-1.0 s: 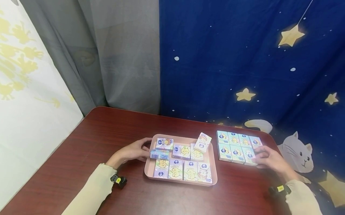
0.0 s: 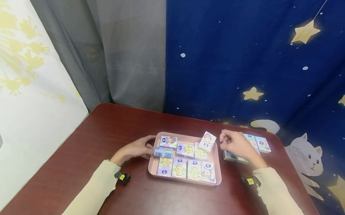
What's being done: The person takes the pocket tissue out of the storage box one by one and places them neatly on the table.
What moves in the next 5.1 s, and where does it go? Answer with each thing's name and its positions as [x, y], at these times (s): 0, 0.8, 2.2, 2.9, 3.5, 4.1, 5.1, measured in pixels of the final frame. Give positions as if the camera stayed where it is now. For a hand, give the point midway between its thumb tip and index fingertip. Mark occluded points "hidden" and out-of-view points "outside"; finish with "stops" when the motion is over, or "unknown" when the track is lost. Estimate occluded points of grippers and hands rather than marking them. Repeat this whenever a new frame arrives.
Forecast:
light blue tissue pack: [163, 153] [163, 153] [172, 146] [183, 145] [197, 143] [219, 142] [256, 148]
right hand: [219, 145] [167, 148] [168, 142] [182, 140] [197, 137] [220, 136] [256, 142]

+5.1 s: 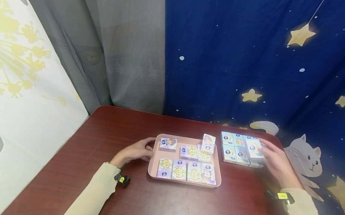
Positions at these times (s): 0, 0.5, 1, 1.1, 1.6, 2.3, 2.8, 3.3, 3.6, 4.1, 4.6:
light blue tissue pack: [255, 149] [270, 156] [270, 161] stops
right hand: [256, 143] [273, 149] [273, 156] [273, 157] [274, 160] [273, 160] [254, 147] [222, 139] [206, 138] [203, 143] [213, 141]

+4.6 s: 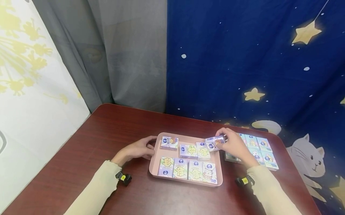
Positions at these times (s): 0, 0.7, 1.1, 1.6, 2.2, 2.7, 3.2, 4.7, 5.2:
purple tissue pack with orange bear: [216, 143] [224, 146] [229, 150] [234, 161] [233, 168] [233, 170] stops
right hand: [214, 141] [220, 142] [227, 147] [233, 157] [232, 165] [233, 167] [233, 167] [220, 157] [203, 148]

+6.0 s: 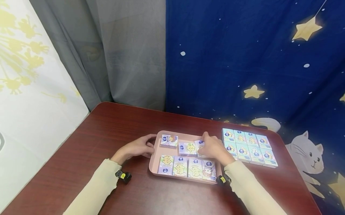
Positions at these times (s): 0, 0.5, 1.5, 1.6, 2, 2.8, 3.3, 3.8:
purple tissue pack with yellow cartoon: [201, 148] [201, 148] [216, 149] [219, 150] [229, 155] [242, 168] [249, 169] [249, 171]
right hand: [199, 147] [196, 147] [215, 147] [218, 148] [229, 154] [244, 169] [251, 171] [251, 172]

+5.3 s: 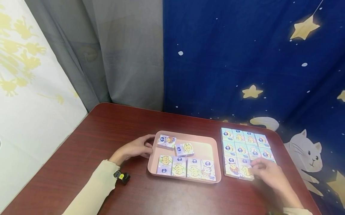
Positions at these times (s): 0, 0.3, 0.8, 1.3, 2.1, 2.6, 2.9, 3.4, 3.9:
purple tissue pack with yellow cartoon: [184, 149] [184, 149] [184, 149] [184, 149] [184, 149] [183, 149] [185, 150] [188, 150] [194, 147]
right hand: [248, 168] [243, 160] [224, 156] [205, 152] [182, 146] [177, 148] [177, 148] [183, 145] [191, 143]

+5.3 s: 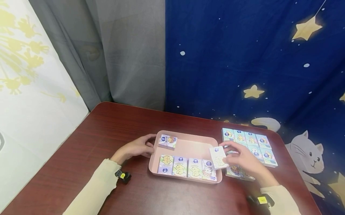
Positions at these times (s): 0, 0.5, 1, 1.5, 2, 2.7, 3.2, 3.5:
purple tissue pack with yellow cartoon: [219, 158] [235, 158] [250, 159] [259, 162] [264, 165] [266, 171] stops
right hand: [218, 153] [235, 153] [250, 154] [260, 158] [267, 162] [268, 169] [265, 170] [264, 170]

